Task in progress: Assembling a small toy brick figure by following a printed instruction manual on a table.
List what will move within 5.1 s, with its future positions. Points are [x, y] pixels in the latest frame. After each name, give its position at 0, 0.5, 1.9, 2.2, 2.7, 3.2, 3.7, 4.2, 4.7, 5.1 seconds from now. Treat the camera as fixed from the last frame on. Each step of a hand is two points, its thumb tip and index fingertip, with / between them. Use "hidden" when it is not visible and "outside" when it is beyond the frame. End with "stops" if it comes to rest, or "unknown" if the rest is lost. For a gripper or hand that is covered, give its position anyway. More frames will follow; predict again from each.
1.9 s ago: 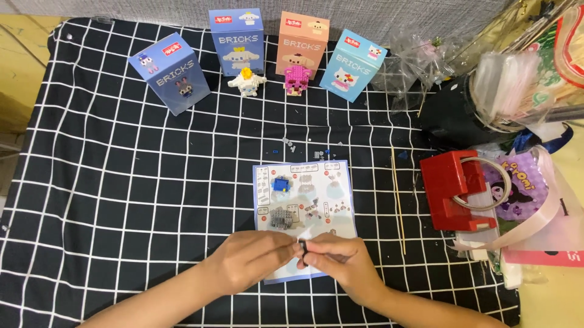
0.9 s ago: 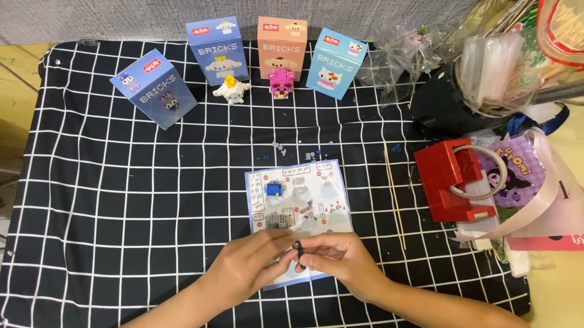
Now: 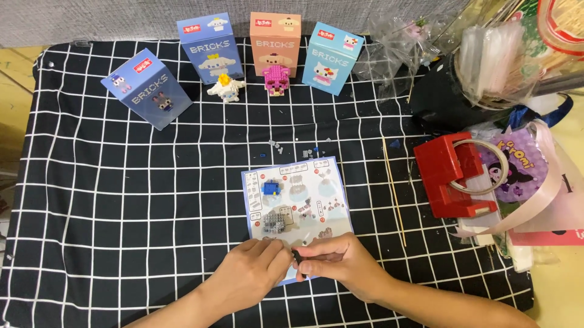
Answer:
black brick separator tool: [297, 258] [297, 255] [294, 259] [303, 240] [310, 229] [317, 219] stops
left hand: [285, 261]/[283, 260] [275, 259]/[282, 259] [287, 261]/[278, 267] [281, 259]/[273, 270] [291, 265]/[280, 269] [265, 228]/[264, 230] [288, 202]/[282, 205] [287, 205]/[287, 203] [272, 238]/[273, 218] [271, 234]/[270, 212]
right hand: [302, 269]/[291, 254] [298, 266]/[289, 254] [301, 269]/[293, 258] [308, 255]/[298, 235] [309, 242]/[304, 230] [308, 205]/[302, 204] [313, 204]/[306, 195] [302, 202]/[295, 192] [306, 207]/[300, 202] [291, 215]/[280, 208]

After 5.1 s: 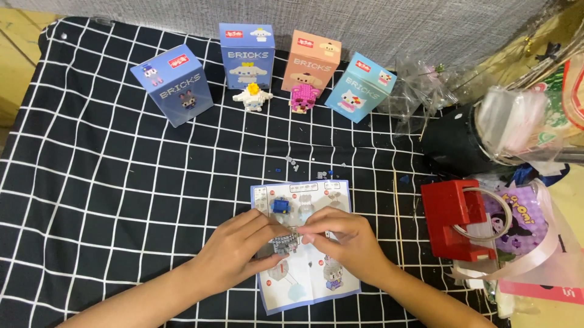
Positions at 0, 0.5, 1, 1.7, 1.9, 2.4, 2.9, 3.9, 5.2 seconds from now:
gray brick bunny head with pink ears: [286, 243] [283, 242] [288, 242] [308, 193] [307, 193] [309, 199] [306, 198] [300, 198] [297, 202]
left hand: [285, 255]/[288, 233] [283, 255]/[284, 232] [288, 257]/[295, 238] [311, 204]/[321, 193] [307, 200]/[326, 182] [305, 207]/[327, 191] [306, 208]/[313, 195] [303, 210]/[310, 194] [302, 217]/[308, 196]
right hand: [307, 238]/[298, 230] [297, 252]/[294, 243] [309, 240]/[300, 228] [333, 191]/[332, 183] [330, 199]/[328, 184] [332, 208]/[332, 194] [333, 204]/[333, 192] [328, 204]/[330, 173] [328, 211]/[329, 182]

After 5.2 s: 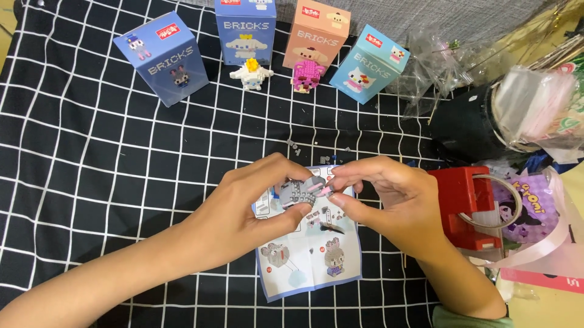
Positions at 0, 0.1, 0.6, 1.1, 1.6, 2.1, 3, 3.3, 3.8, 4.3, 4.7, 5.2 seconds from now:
gray brick bunny head with pink ears: [302, 192] [302, 192] [299, 191] [305, 194] [305, 195] [305, 194] [307, 196] [308, 196] [308, 199] [309, 203] [312, 215] [314, 220]
left hand: [308, 209]/[314, 187] [307, 208]/[314, 186] [304, 209]/[310, 189] [309, 211]/[313, 195] [310, 212]/[317, 198] [308, 207]/[321, 197] [311, 210]/[321, 198] [311, 212]/[319, 200] [312, 214]/[319, 203] [313, 217]/[310, 209] [318, 232]/[301, 217] [320, 237]/[301, 222]
right hand: [334, 201]/[337, 171] [334, 200]/[337, 172] [336, 203]/[335, 170] [336, 202]/[336, 171] [334, 204]/[334, 169] [342, 196]/[336, 165] [340, 198]/[337, 167] [341, 198]/[337, 169] [342, 199]/[338, 168] [340, 203]/[337, 171] [340, 212]/[337, 179] [339, 215]/[335, 184]

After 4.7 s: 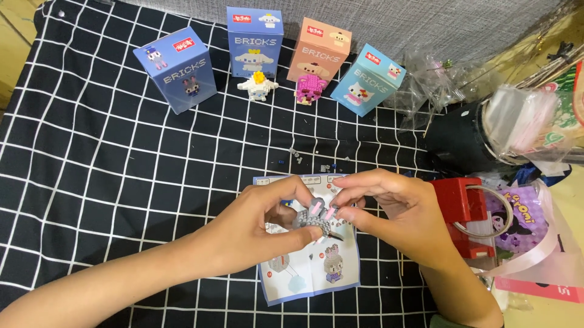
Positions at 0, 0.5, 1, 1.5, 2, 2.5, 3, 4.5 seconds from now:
gray brick bunny head with pink ears: [314, 219] [316, 222] [316, 223] [316, 222] [315, 219] [278, 216] [276, 272] [266, 275]
left hand: [319, 234]/[304, 220] [321, 239]/[304, 224] [321, 240]/[306, 225] [321, 239]/[306, 225] [320, 236]/[308, 221] [281, 243]/[290, 225] [275, 287]/[288, 263] [263, 291]/[271, 269]
right hand: [340, 216]/[338, 185] [340, 219]/[335, 189] [340, 220]/[336, 188] [341, 220]/[336, 188] [346, 213]/[344, 182] [350, 220]/[340, 216] [330, 249]/[325, 237] [329, 255]/[321, 245]

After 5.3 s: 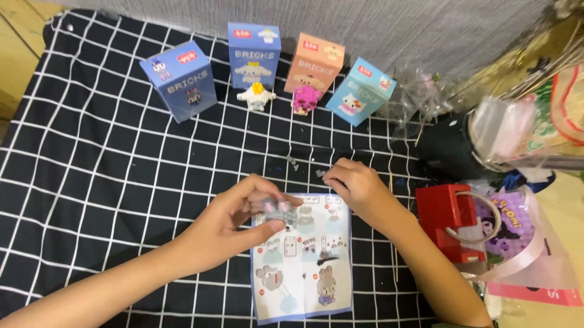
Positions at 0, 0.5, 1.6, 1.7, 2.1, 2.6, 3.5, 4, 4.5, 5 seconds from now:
gray brick bunny head with pink ears: [277, 210] [321, 199] [313, 188] [311, 187] [309, 185] [308, 184] [291, 197] [280, 242] stops
left hand: [282, 226]/[283, 206] [319, 209]/[329, 194] [315, 204]/[325, 186] [315, 203]/[324, 185] [311, 200]/[322, 179] [308, 199]/[321, 176] [294, 210]/[305, 193] [278, 254]/[287, 242] [278, 253]/[288, 237] [286, 290]/[286, 241]
right hand: [329, 180]/[324, 183] [356, 200]/[350, 198] [341, 197]/[343, 192] [341, 197]/[341, 188] [339, 195]/[340, 186] [337, 192]/[345, 177] [340, 202]/[334, 190] [328, 205]/[317, 203] [324, 263]/[330, 261] [345, 276]/[329, 259]

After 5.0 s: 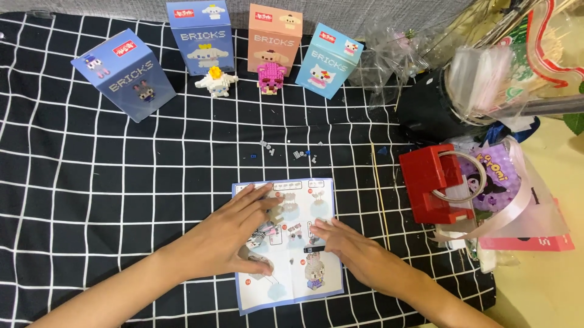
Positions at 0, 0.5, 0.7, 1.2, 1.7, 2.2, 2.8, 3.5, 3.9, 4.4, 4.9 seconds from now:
gray brick bunny head with pink ears: [262, 234] [261, 236] [260, 234] [259, 237] [259, 237] [254, 238] [206, 194] [246, 240] [244, 240] [249, 247] [245, 238]
printed instruction sheet: [287, 243] [287, 243] [287, 243] [287, 243] [286, 244] [288, 244] [287, 243] [282, 259] [281, 261] [284, 247] [286, 240]
blue brick figure body: hidden hidden hidden hidden hidden hidden [260, 207] [260, 227] [258, 226] [259, 216] [260, 204]
left hand: [273, 277]/[267, 229] [272, 278]/[270, 226] [273, 278]/[270, 226] [271, 279]/[269, 228] [269, 280]/[270, 226] [267, 255]/[264, 236] [234, 196]/[225, 190] [254, 245]/[253, 231] [252, 245]/[245, 235] [266, 261]/[259, 238] [266, 256]/[254, 233]
right hand: [333, 254]/[315, 239] [311, 294]/[304, 287] [311, 299]/[303, 290] [330, 301]/[315, 286] [312, 306]/[308, 299] [336, 266]/[321, 246] [310, 213]/[303, 211] [299, 246]/[294, 239] [295, 246]/[292, 240] [296, 230]/[296, 226] [302, 220]/[300, 219]

